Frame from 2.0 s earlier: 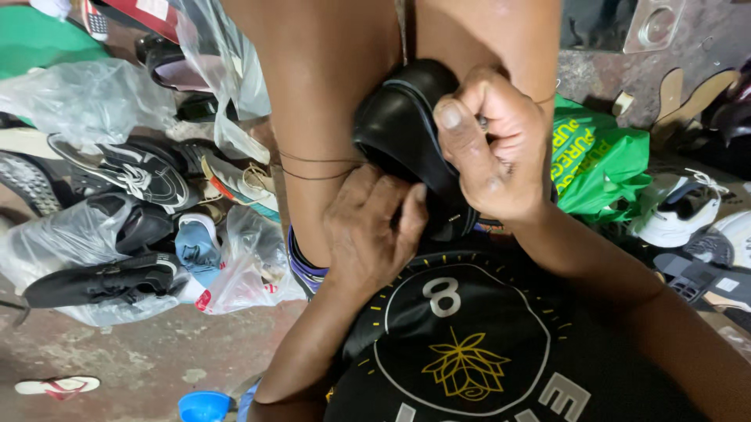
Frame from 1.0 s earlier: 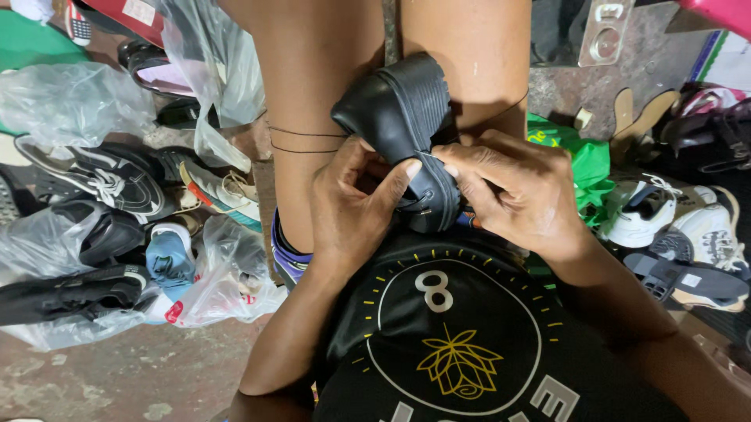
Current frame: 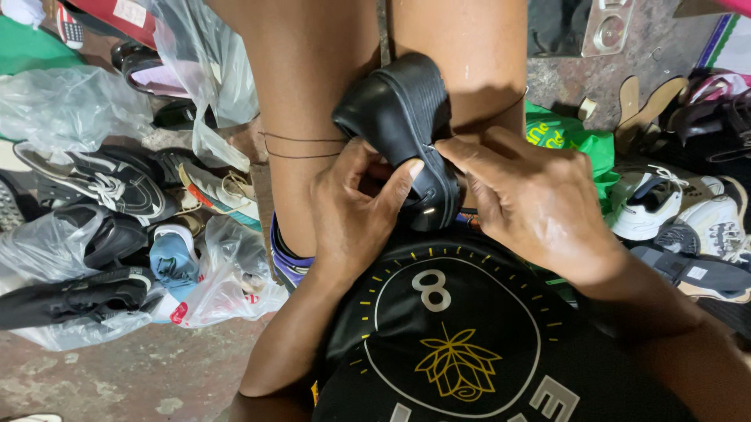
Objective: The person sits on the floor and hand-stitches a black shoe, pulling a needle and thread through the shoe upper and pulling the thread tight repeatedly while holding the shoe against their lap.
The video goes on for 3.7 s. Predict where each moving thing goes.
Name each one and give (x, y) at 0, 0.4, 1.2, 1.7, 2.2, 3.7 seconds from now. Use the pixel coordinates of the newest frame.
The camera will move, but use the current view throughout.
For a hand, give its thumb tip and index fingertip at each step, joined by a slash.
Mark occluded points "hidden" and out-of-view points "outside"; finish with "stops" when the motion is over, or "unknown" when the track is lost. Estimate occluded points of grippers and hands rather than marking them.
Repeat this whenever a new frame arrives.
stitching awl with yellow handle: (452, 156) (446, 148) (447, 147) (475, 132) (477, 137) (471, 130)
left hand: (413, 166)/(397, 154) (408, 180)/(394, 151) (382, 189)/(366, 174) (361, 189)/(354, 166) (319, 181)/(332, 182) (398, 168)/(394, 156)
right hand: (483, 169)/(445, 144) (498, 152)/(455, 143) (451, 150)/(454, 145) (449, 144)/(448, 132) (448, 152)/(444, 136) (449, 148)/(488, 119)

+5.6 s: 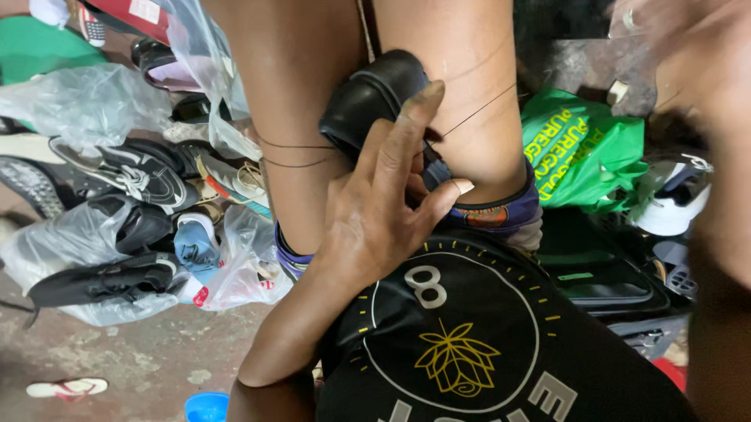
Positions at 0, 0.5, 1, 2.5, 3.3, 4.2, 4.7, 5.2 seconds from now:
black leather shoe: (373, 111) (372, 115) (386, 125) (388, 133) stops
stitching awl with yellow handle: hidden hidden (471, 150) (494, 142) (446, 122) (436, 147) (437, 144) (432, 141)
dark sewing thread: hidden (455, 114) (300, 148) (292, 151) (294, 147) (288, 150) stops
left hand: (463, 187)/(424, 95) (460, 187)/(417, 94) (380, 176)/(372, 171) (379, 175)/(365, 155) (390, 175)/(376, 158) (395, 158)/(380, 144) (397, 159)/(381, 147) (397, 163)/(379, 167)

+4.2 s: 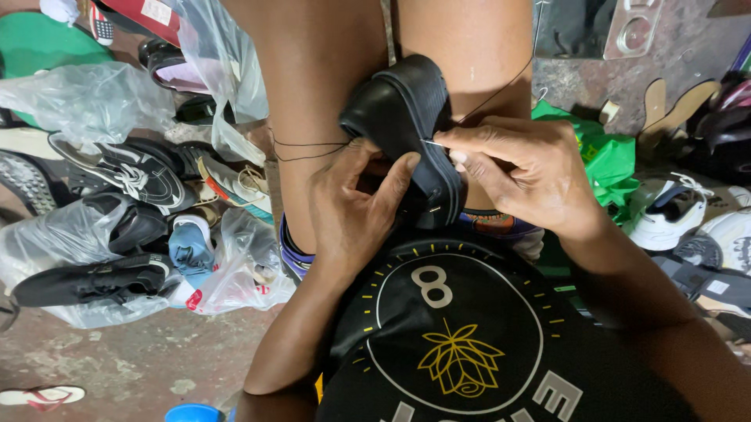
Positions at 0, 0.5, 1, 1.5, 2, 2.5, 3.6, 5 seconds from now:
stitching awl with yellow handle: (452, 148) (453, 145) (446, 144) (465, 137) (484, 130) (486, 134) (489, 129) (477, 121)
left hand: (412, 157)/(397, 144) (413, 158)/(398, 147) (412, 163)/(395, 167) (309, 178)/(320, 181) (392, 182)/(384, 165) (398, 187)/(386, 166) (274, 208)/(290, 215) (400, 157)/(396, 149)
right hand: (465, 149)/(445, 130) (466, 148)/(443, 128) (480, 159)/(443, 138) (465, 147)/(464, 138) (455, 144)/(454, 130) (454, 144)/(454, 130) (458, 132)/(457, 124) (455, 135)/(507, 117)

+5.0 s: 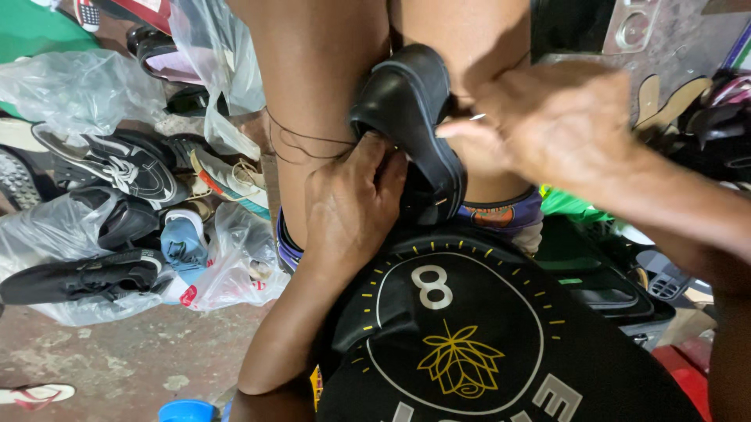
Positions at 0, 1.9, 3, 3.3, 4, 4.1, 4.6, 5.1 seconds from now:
black leather shoe: (411, 127) (396, 107) (410, 124) (410, 123) (398, 120) (398, 123) (404, 122) (404, 122)
stitching awl with yellow handle: (479, 117) hidden (534, 130) (517, 133) (463, 132) (459, 133) (471, 134) (482, 135)
dark sewing thread: (311, 138) (489, 125) (469, 113) (466, 115) (313, 146) (308, 142) (305, 134) (286, 135)
left hand: (399, 153)/(395, 145) (468, 184)/(447, 80) (392, 164)/(384, 145) (391, 155)/(381, 140) (275, 182)/(268, 220) (263, 184)/(249, 227) (374, 170)/(360, 154) (359, 157)/(350, 177)
right hand: (455, 131)/(509, 113) (671, 45)/(684, 18) (526, 119)/(538, 84) (512, 119)/(522, 95) (405, 166)/(435, 89) (406, 164)/(437, 89) (434, 178)/(448, 69) (452, 156)/(474, 118)

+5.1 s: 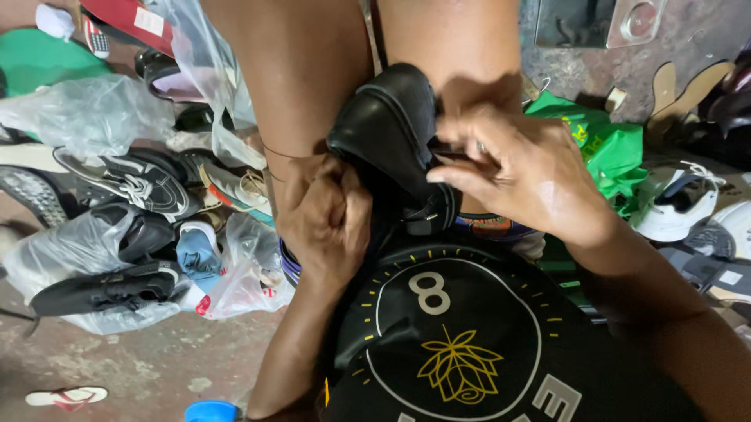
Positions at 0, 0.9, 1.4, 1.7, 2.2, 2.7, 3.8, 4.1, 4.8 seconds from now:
black leather shoe: (393, 138) (378, 116) (385, 132) (408, 141) (420, 157) (417, 159) (410, 143) (417, 148) (427, 139)
stitching awl with yellow handle: (472, 148) (406, 142) (434, 118) (546, 115) (489, 179) (461, 172) (449, 153) (480, 148) (511, 126)
dark sewing thread: (282, 155) (284, 164) (275, 163) (289, 168) (294, 163) (294, 163) (294, 163) (287, 163) (301, 171)
left hand: (350, 174)/(344, 194) (394, 175)/(375, 176) (388, 184)/(373, 177) (409, 167)/(388, 142) (411, 170)/(404, 156) (410, 175)/(404, 162) (408, 169)/(398, 154) (351, 187)/(361, 187) (396, 191)/(384, 180)
right hand: (443, 169)/(463, 131) (360, 121)/(394, 140) (388, 101)/(420, 131) (571, 75)/(527, 77) (481, 179)/(467, 156) (467, 172)/(449, 155) (484, 155)/(464, 153) (470, 158)/(466, 149) (485, 136)/(484, 124)

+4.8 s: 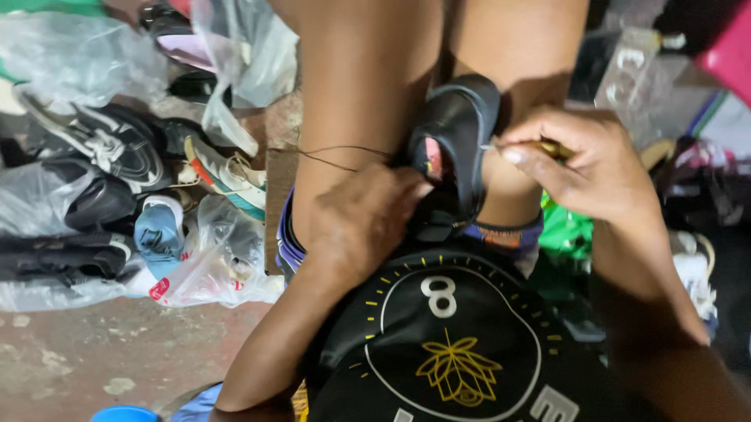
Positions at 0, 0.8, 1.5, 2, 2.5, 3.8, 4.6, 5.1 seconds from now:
black leather shoe: (455, 147) (422, 148) (419, 148) (439, 143) (433, 119) (429, 121) (431, 144) (420, 144)
stitching awl with yellow handle: (534, 148) (479, 151) (465, 151) (541, 129) (543, 164) hidden (548, 156) (488, 156)
dark sewing thread: (346, 149) (337, 152) (337, 157) (505, 132) (529, 144) (505, 142) (513, 126) (323, 145)
left hand: (426, 187)/(420, 173) (401, 163)/(400, 133) (406, 169)/(400, 157) (424, 173)/(419, 161) (505, 172)/(523, 144) (506, 205)/(507, 105) (389, 186)/(407, 162) (390, 174)/(361, 202)
right hand: (509, 153)/(509, 142) (482, 160)/(488, 150) (497, 170)/(495, 155) (514, 148)/(563, 126) (537, 171)/(586, 164) (678, 95)/(692, 68) (534, 162)/(541, 101) (430, 183)/(469, 103)

